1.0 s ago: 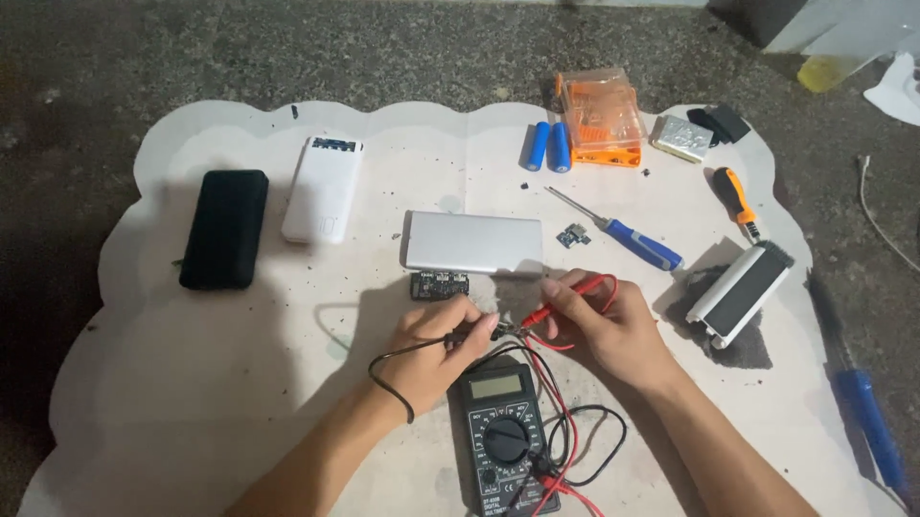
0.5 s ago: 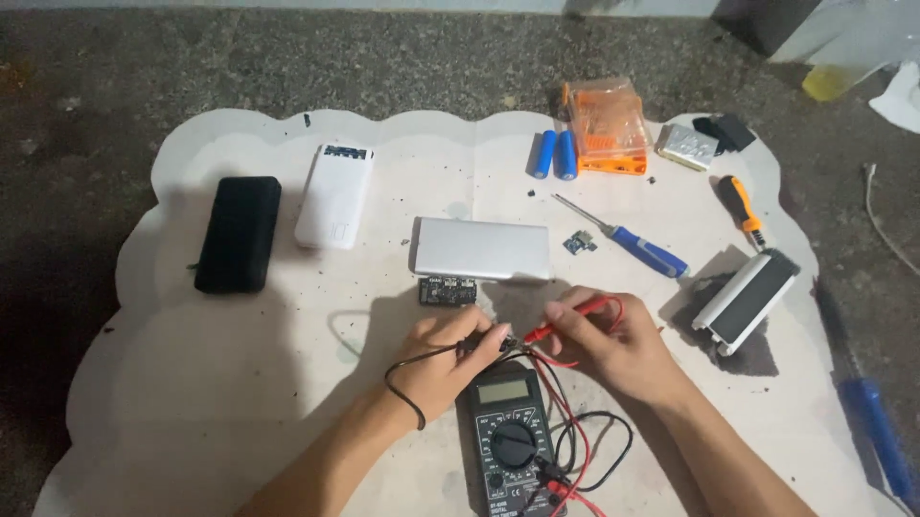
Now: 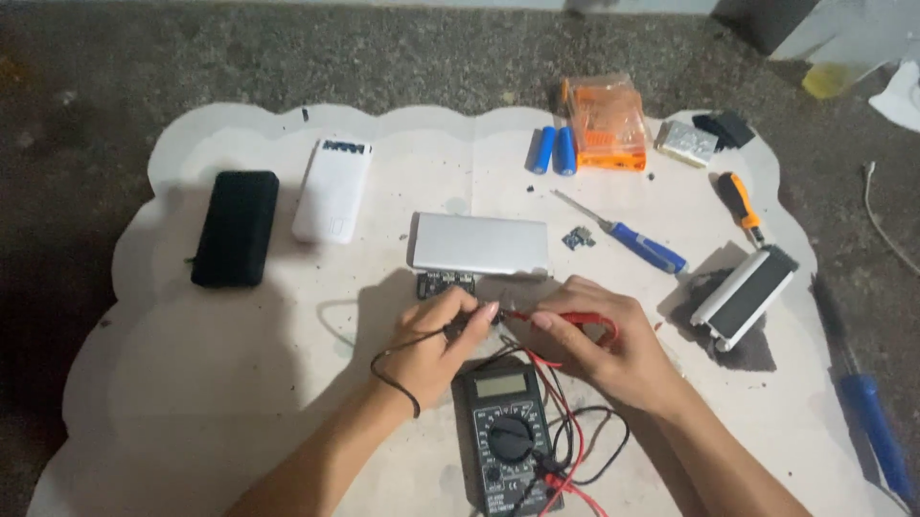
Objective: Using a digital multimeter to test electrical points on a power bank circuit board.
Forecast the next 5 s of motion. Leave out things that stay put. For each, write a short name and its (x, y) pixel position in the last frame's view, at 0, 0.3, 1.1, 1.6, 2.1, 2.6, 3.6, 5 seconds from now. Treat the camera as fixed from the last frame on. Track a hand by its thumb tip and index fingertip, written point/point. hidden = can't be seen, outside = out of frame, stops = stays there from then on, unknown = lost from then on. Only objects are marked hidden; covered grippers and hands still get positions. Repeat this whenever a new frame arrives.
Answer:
black multimeter probe: (463, 325) (463, 321) (455, 318) (454, 317) (454, 322) stops
left hand: (490, 311)/(472, 325) (488, 308)/(470, 327) (480, 302)/(463, 325) (476, 302)/(459, 323) (480, 303)/(463, 326) (471, 301)/(452, 326) (469, 300)/(448, 326) (462, 294)/(447, 328)
right hand: (535, 318)/(523, 318) (525, 327)/(510, 317) (533, 321)/(523, 324) (531, 326)/(522, 328) (525, 331)/(514, 327) (532, 330)/(518, 326) (530, 331)/(516, 328) (540, 300)/(534, 318)

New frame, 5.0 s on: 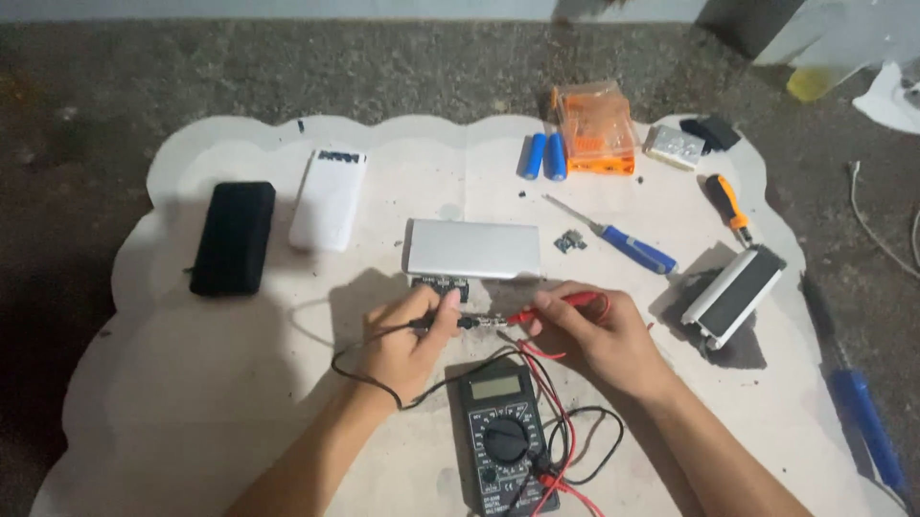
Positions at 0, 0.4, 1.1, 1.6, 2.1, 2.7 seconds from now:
black multimeter probe: (443, 323) (447, 316) (431, 315) (444, 342) (449, 353) (454, 358)
small narrow circuit board: (489, 320) (499, 328) (488, 347) (492, 349) stops
left hand: (456, 296)/(442, 330) (456, 289)/(456, 318) (438, 285)/(441, 320) (471, 315)/(453, 348) (479, 324)/(451, 359) (477, 331)/(436, 359)
right hand: (533, 301)/(528, 319) (544, 289)/(542, 316) (537, 300)/(537, 327) (530, 308)/(529, 336) stops

